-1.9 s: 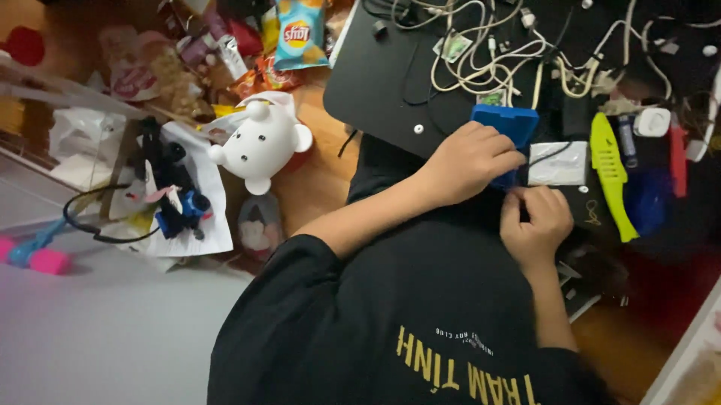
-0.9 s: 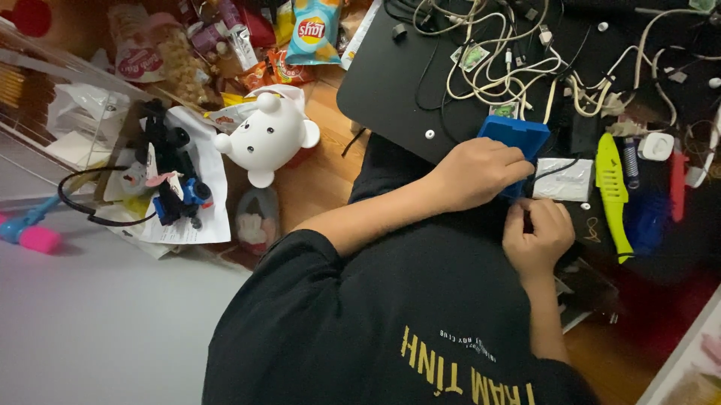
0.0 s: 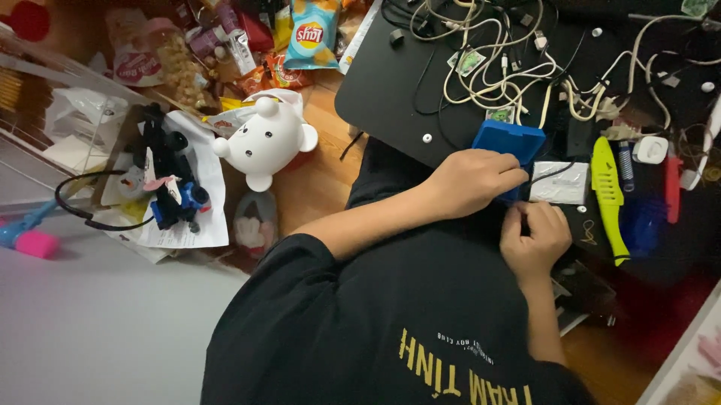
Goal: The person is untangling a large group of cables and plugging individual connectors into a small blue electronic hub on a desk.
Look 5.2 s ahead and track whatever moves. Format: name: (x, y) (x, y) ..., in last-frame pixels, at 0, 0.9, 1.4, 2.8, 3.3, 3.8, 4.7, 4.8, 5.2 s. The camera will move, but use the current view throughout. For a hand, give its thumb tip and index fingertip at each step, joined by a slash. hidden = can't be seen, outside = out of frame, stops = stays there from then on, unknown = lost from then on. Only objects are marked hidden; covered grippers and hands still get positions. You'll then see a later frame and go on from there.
small blue plastic case: (510, 151) (505, 153) (498, 160) stops
small round gold and silver cap: hidden hidden (167, 17) (167, 17) (167, 17) (288, 70) (494, 160) (518, 212) outside
left hand: (510, 173)/(516, 179) (516, 194)/(531, 183) (404, 72)/(383, 19) (439, 54)/(435, 28) (440, 66)/(438, 47) (434, 49)/(428, 39) (504, 172)/(520, 157) (525, 229)/(564, 206) (517, 211)/(547, 155)
right hand: (519, 201)/(512, 212) (516, 204)/(511, 214) (504, 206)/(529, 188) (514, 204)/(518, 191) (515, 204)/(519, 192) (515, 205)/(519, 191) (520, 224)/(537, 191) (536, 216)/(520, 181) outside

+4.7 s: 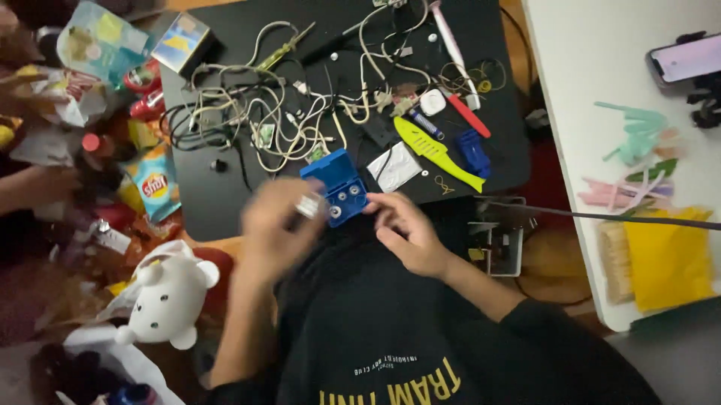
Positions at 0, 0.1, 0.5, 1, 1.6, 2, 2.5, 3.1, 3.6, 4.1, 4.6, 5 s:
small round gold and silver cap: (309, 207) (363, 224) (540, 147) (610, 126) stops
left hand: (325, 209)/(321, 194) (374, 235)/(377, 204) (355, 229)/(333, 182) (333, 214)/(321, 186) (272, 188)/(258, 180) (266, 188)/(254, 184) (266, 190)/(257, 186) (265, 188)/(260, 184) (271, 190)/(264, 180) (338, 209)/(311, 174) (341, 210)/(308, 178) (342, 210)/(314, 182)
right hand: (377, 229)/(370, 197) (380, 216)/(359, 195) (572, 145)/(542, 128) (484, 181)/(438, 158) (469, 162)/(457, 155) (514, 132)/(502, 125) (558, 119)/(545, 110) (460, 149)/(461, 128) (462, 153)/(460, 151) (369, 214)/(364, 218) stops

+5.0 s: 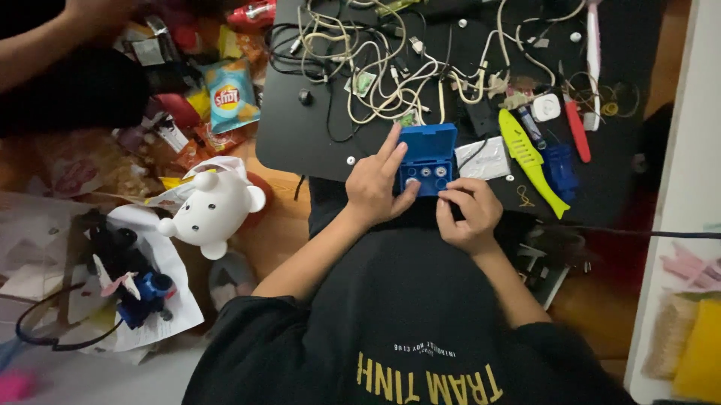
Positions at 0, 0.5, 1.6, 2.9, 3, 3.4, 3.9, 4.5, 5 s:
small blue plastic case: (427, 161) (426, 161) (421, 180) (421, 174) (422, 174) (422, 175) (424, 181) stops
left hand: (418, 181)/(406, 143) (421, 185)/(406, 149) (429, 212)/(405, 174) (432, 206)/(402, 174) (432, 204)/(403, 173) (432, 203)/(405, 171) (429, 218)/(411, 184) (430, 219)/(417, 182) (432, 223)/(422, 181)
right hand: (446, 192)/(441, 194) (446, 197)/(442, 195) (472, 129)/(489, 105) (468, 109)/(472, 105) (460, 108)/(467, 103) (455, 102)/(459, 96) (421, 201)/(422, 196) (422, 198)/(420, 195) (420, 203)/(419, 214)

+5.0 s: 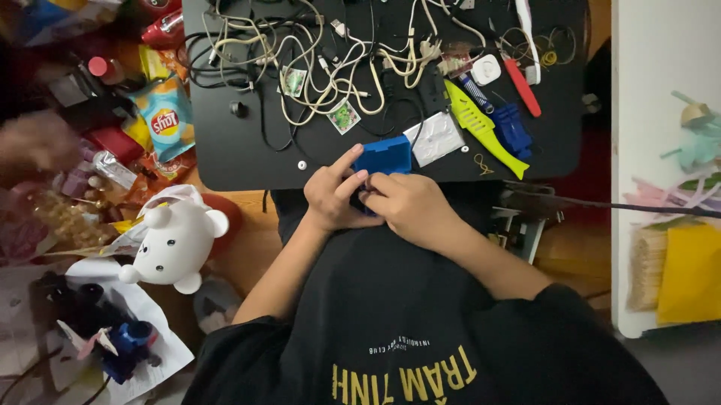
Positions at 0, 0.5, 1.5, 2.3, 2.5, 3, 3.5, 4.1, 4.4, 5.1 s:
small blue plastic case: (381, 166) (381, 165) (377, 153) (376, 153) (375, 153) (376, 146) (374, 146) (373, 155) stops
left hand: (393, 210)/(369, 172) (383, 199)/(368, 171) (375, 182)/(358, 161) (372, 178)/(357, 158) (375, 181)/(359, 158) (389, 187)/(359, 155) (379, 179)/(351, 159) (393, 190)/(351, 160) stops
right hand: (374, 194)/(375, 206) (374, 198)/(378, 204) (366, 199)/(365, 186) (363, 200)/(365, 189) (364, 193)/(371, 193) (359, 172)/(365, 176) (363, 171)/(367, 183) (377, 160)/(378, 164) (375, 168)/(377, 168) (375, 164)/(373, 164)

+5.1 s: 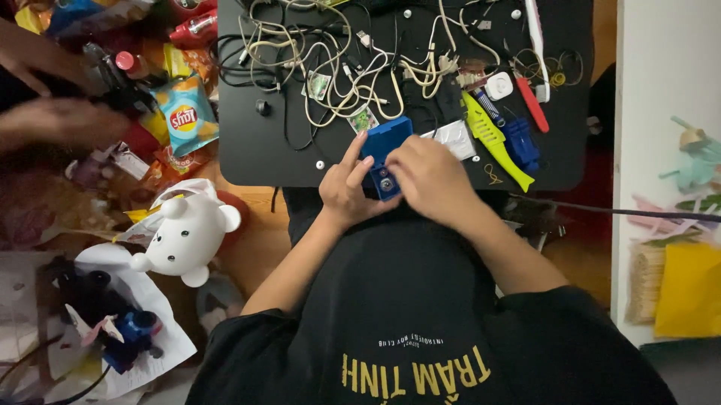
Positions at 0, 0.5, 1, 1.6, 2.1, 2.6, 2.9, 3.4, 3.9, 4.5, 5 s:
small blue plastic case: (388, 155) (392, 157) (391, 156) (394, 158) (399, 158) (398, 157) (397, 156) (400, 156) (397, 156) (400, 144) (402, 142)
small metal bearing: hidden hidden hidden hidden (440, 173) (424, 177) (420, 173) (422, 171) (419, 170) hidden hidden
left hand: (401, 189)/(372, 160) (400, 191)/(369, 159) (398, 193)/(370, 161) (402, 191)/(371, 158) (406, 193)/(379, 161) (406, 189)/(378, 159) (407, 189)/(379, 159) (407, 189)/(382, 159) (406, 192)/(381, 162) (420, 174)/(419, 169) (417, 157)/(419, 158)
right hand: (391, 165)/(389, 165) outside outside outside/(487, 1) (445, 169)/(444, 174) (430, 171)/(431, 177) (425, 167)/(426, 172) (436, 161)/(431, 158) (420, 159)/(416, 158) (452, 155)/(453, 162) (429, 162)/(429, 167)

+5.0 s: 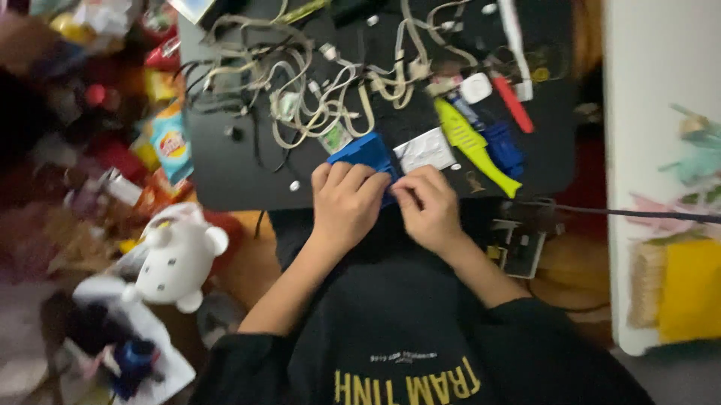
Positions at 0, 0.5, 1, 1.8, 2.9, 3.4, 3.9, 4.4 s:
small blue plastic case: (366, 164) (373, 174) (377, 182) (376, 192) (477, 233) (502, 220) hidden hidden
left hand: (383, 178)/(384, 180) (380, 189)/(362, 159) (383, 207)/(351, 184) (367, 211)/(374, 205) (385, 218)/(387, 215) (376, 203)/(376, 209) stops
right hand: (395, 183)/(395, 188) (392, 191)/(394, 183) (373, 209)/(387, 146) (382, 204)/(377, 191) (475, 253)/(485, 218) (506, 217)/(528, 211) (545, 185)/(546, 188) (537, 163)/(547, 167)

